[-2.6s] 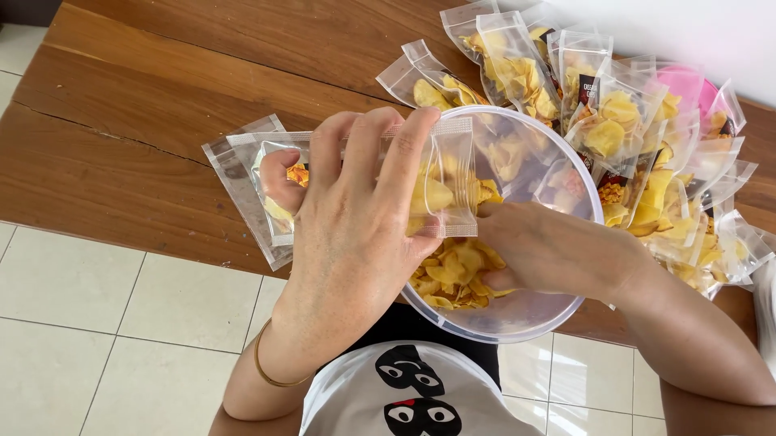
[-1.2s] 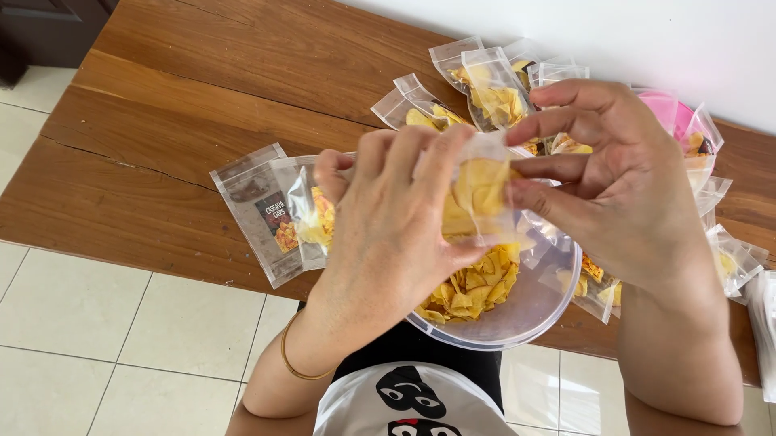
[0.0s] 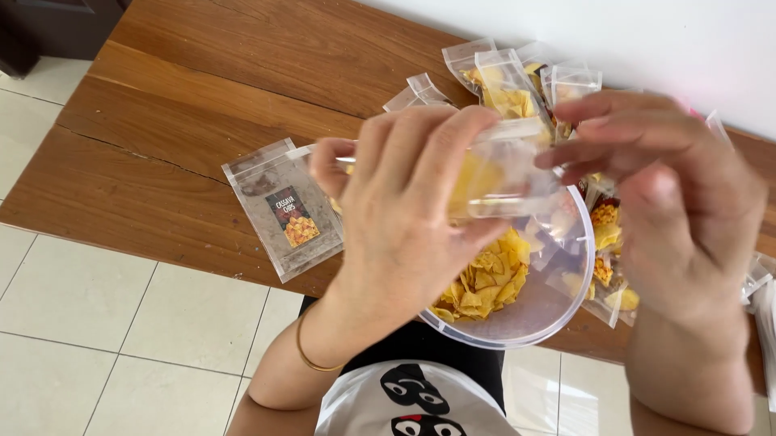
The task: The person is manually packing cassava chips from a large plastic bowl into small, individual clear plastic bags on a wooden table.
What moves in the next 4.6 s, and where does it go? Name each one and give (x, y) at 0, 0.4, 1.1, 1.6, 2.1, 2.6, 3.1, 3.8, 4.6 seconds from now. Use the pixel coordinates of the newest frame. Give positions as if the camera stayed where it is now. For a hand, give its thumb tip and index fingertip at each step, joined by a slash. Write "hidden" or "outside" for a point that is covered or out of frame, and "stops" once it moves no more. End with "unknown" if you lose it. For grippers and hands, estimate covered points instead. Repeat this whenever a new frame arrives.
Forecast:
clear cassava chips pouch: (443, 179) (406, 180) (384, 197) (408, 200) (483, 199) (546, 204) (587, 271) (719, 408) (633, 219)
handful of yellow chips: hidden hidden (552, 207) (486, 202) hidden hidden hidden hidden hidden
left hand: (540, 191)/(484, 118) (482, 193)/(410, 98) (451, 233)/(465, 142) (491, 240)/(490, 137) (566, 311)/(462, 92) (545, 235)/(518, 119) (642, 313)/(645, 256) outside (620, 235)/(602, 199)
right hand: (624, 185)/(574, 161) (448, 289)/(423, 229) (565, 205)/(555, 205) (544, 214)/(547, 177) (590, 202)/(588, 182) (638, 200)/(614, 197) (685, 251)/(652, 241) (735, 370)/(714, 384) (637, 259)/(698, 230)

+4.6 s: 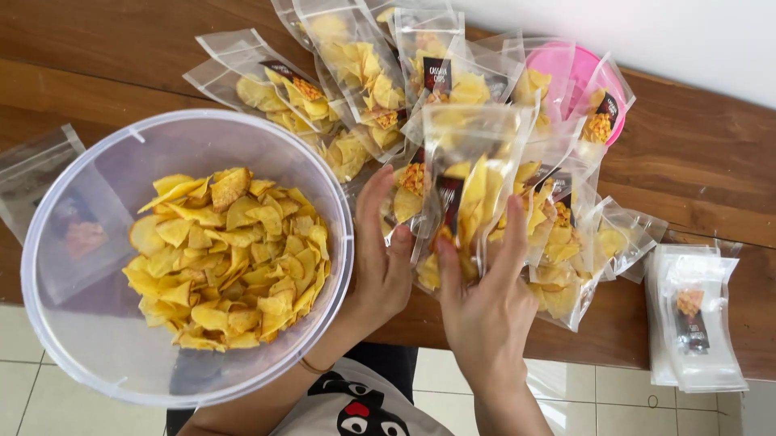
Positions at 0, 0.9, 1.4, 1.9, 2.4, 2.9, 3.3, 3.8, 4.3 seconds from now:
clear cassava chips pouch: (467, 194) (422, 152) stops
clear cassava chips pouch: (55, 212) (55, 212) (55, 212) (55, 212) outside outside outside outside (264, 416)
left hand: (403, 224)/(395, 177) (494, 376)/(480, 383) outside outside outside outside outside outside outside
right hand: (444, 247)/(508, 207) outside/(505, 432) outside/(31, 433) (24, 245)/(19, 195) outside outside outside outside outside

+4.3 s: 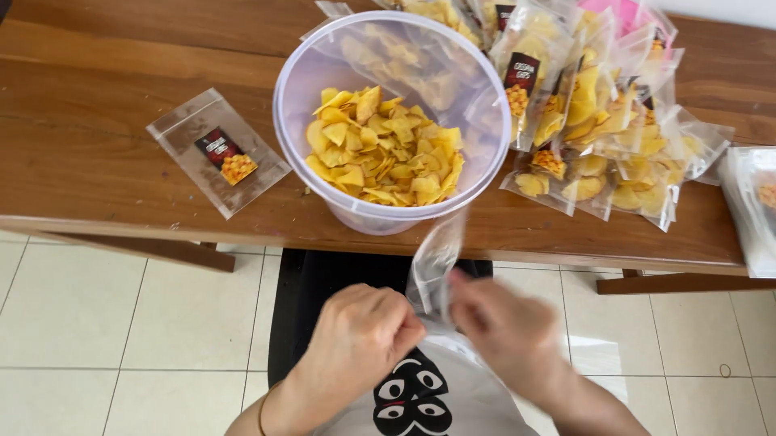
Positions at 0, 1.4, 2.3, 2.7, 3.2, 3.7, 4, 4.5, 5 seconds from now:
clear cassava chips pouch: (434, 276) (378, 299) (299, 223) (241, 109) (309, 111) (358, 101) (350, 112) (358, 113) (359, 127)
large yellow cassava chips: hidden hidden hidden (359, 108) (430, 37) (438, 18) (411, 34) (418, 47) (412, 69)
left hand: (414, 311)/(394, 331) (442, 313)/(444, 290) (312, 246)/(252, 176) (266, 137)/(157, 20) (371, 144)/outside (417, 148)/outside (423, 146)/outside (426, 143)/outside (434, 146)/(376, 1)
right hand: (453, 297)/(451, 279) (434, 333)/(441, 338) (343, 164)/(324, 104) (368, 127)/(348, 120) (444, 59)/(434, 16) (459, 24)/(448, 21) (427, 45)/(416, 50) (458, 36)/outside (434, 58)/(423, 21)

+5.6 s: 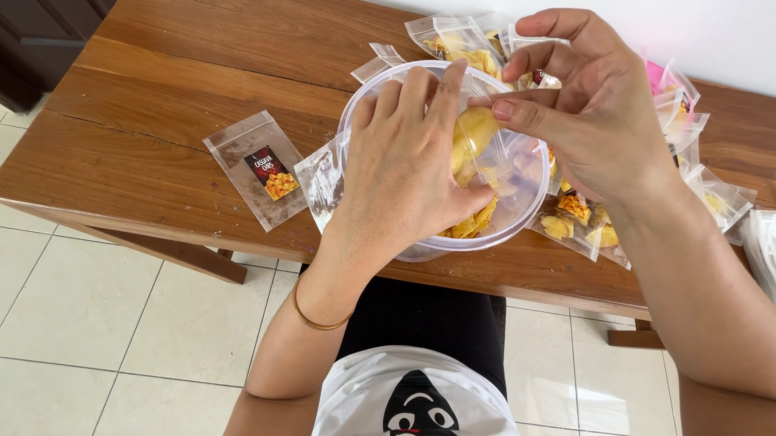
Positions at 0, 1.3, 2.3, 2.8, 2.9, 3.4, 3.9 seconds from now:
clear cassava chips pouch: (412, 163) (356, 130) (377, 137) (372, 142) (372, 139) (355, 105) (364, 115)
handful of yellow chips: hidden hidden (477, 95) (461, 93) (448, 94) hidden hidden
left hand: (494, 187)/(458, 62) (398, 174)/(333, 36) (452, 176)/(407, 45) (459, 174)/(414, 40) (456, 170)/(410, 37) (416, 126)/(331, 4) (407, 145)/(337, 24)
right hand: (497, 111)/(520, 34) (427, 221)/(401, 178) (472, 102)/(478, 77) (472, 113)/(448, 54) (482, 106)/(462, 34) (463, 101)/(445, 84) (424, 212)/(402, 178)

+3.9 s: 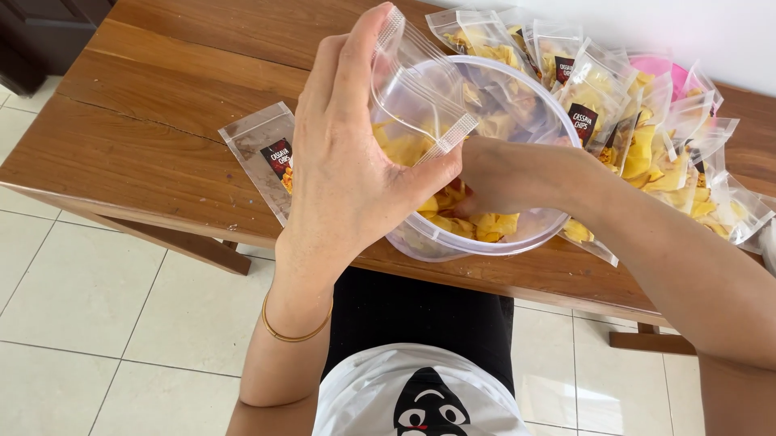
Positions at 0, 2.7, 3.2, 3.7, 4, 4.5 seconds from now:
clear cassava chips pouch: (410, 115) hidden hidden (434, 151) (419, 148) (503, 239)
empty clear plastic pouch: hidden (638, 400) (735, 343) outside stops
left hand: (452, 147)/(391, 17) (356, 129)/(338, 152) unknown
right hand: (453, 214)/(428, 178) (644, 391)/(630, 380) unknown

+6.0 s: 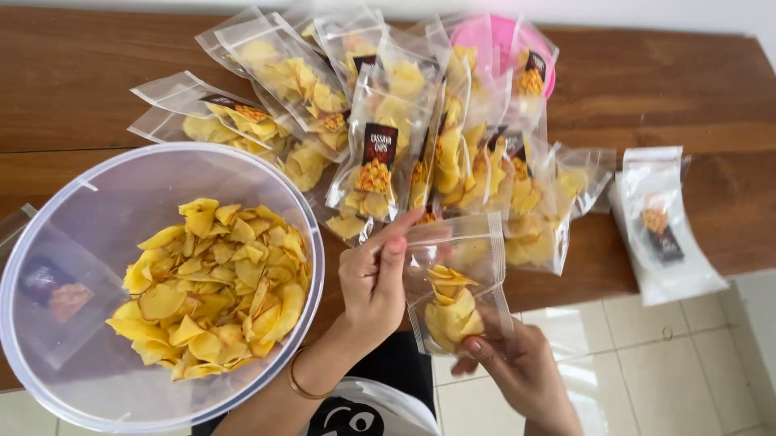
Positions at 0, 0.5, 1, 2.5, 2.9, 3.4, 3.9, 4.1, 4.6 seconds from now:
clear cassava chips pouch: (457, 287) (510, 101) (479, 104) (431, 176) stops
clear cassava chips pouch: (48, 285) (48, 285) (48, 285) (48, 285) (48, 295) outside outside (297, 235) (146, 330)
left hand: (397, 245)/(410, 209) (439, 216)/(427, 175) (406, 208)/(420, 181) outside outside outside outside outside outside
right hand: (466, 344)/(457, 315) (490, 150)/(566, 101) (465, 147)/(517, 105) outside (37, 418)/(20, 347) outside outside outside/(319, 396) outside/(155, 404)

